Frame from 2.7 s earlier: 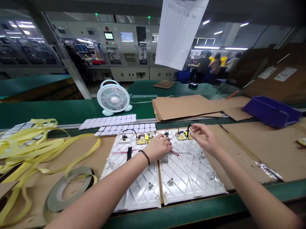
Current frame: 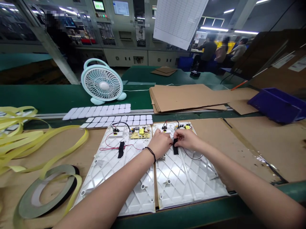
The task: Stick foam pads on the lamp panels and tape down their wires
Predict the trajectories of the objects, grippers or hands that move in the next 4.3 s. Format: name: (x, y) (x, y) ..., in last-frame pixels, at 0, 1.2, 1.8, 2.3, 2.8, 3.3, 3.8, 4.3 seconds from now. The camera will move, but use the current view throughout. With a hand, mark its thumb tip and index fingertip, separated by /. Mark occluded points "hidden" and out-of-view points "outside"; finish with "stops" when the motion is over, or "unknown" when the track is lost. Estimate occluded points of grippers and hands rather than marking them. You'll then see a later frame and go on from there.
white lamp panel with yellow rim: (185, 165) (185, 165) (185, 165) (185, 165) (185, 165) (185, 165) (183, 164) (176, 166)
left hand: (172, 143)/(172, 146) (172, 144)/(173, 145) (170, 146)/(172, 148) (172, 137)/(171, 141) (172, 137)/(170, 141) (166, 124)/(163, 127) (103, 180)/(107, 176) (116, 220)/(131, 198)
right hand: (176, 145)/(176, 140) (176, 145)/(174, 137) (178, 147)/(174, 146) (175, 154)/(174, 144) (175, 153)/(174, 143) (173, 148)/(175, 144) (166, 198)/(167, 184) (200, 218)/(191, 208)

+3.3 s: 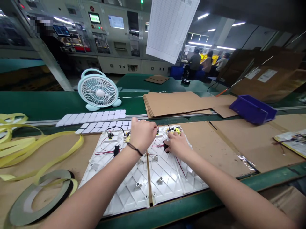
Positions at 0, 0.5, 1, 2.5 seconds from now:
white lamp panel with yellow rim: (175, 164) (174, 163) (163, 164) hidden
left hand: (157, 127)/(155, 130) (102, 177)/(105, 175) (116, 202)/(128, 182) unknown
right hand: (166, 150)/(167, 146) (159, 193)/(160, 181) (180, 192)/(175, 190) (133, 219)/outside

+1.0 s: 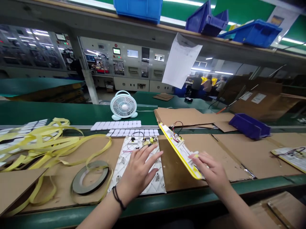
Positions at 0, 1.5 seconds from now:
white lamp panel with yellow rim: (180, 151) (133, 207)
left hand: (156, 166)/(163, 154) outside
right hand: (192, 162)/(188, 165) (167, 172)/(163, 177)

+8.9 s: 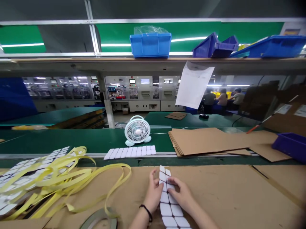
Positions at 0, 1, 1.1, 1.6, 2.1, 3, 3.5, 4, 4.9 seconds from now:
two-row sheet of white foam pads: (170, 202) (172, 209) (172, 209) (173, 209) (171, 209) (171, 204) (172, 208) (174, 209) (176, 211)
white square foam pad: hidden hidden hidden hidden hidden (174, 168) (175, 171) (179, 162) (179, 164)
left hand: (165, 181)/(158, 169) (170, 185)/(176, 184) (171, 186)/(177, 184) (172, 187)/(173, 177) (168, 185)/(169, 177) (165, 178)/(162, 170) (165, 183)/(168, 181) unknown
right hand: (170, 189)/(167, 180) (172, 184)/(174, 190) (172, 185)/(174, 190) (173, 185)/(176, 189) (171, 185)/(171, 191) (175, 184)/(171, 174) (170, 186)/(170, 182) (175, 179)/(180, 167) (174, 179)/(181, 168)

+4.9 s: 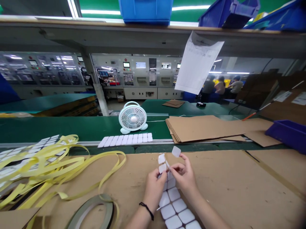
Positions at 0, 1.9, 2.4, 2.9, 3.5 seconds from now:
two-row sheet of white foam pads: (173, 198) hidden hidden (152, 167) (157, 156)
white square foam pad: (176, 151) (175, 153) (175, 148) (186, 148) (194, 152)
white square foam pad: (167, 165) (169, 160) (171, 163) (179, 160) (182, 162)
right hand: (171, 167)/(178, 155) (172, 161)/(177, 155) (173, 170)/(177, 152) (181, 158)/(188, 151) (186, 159)/(195, 155)

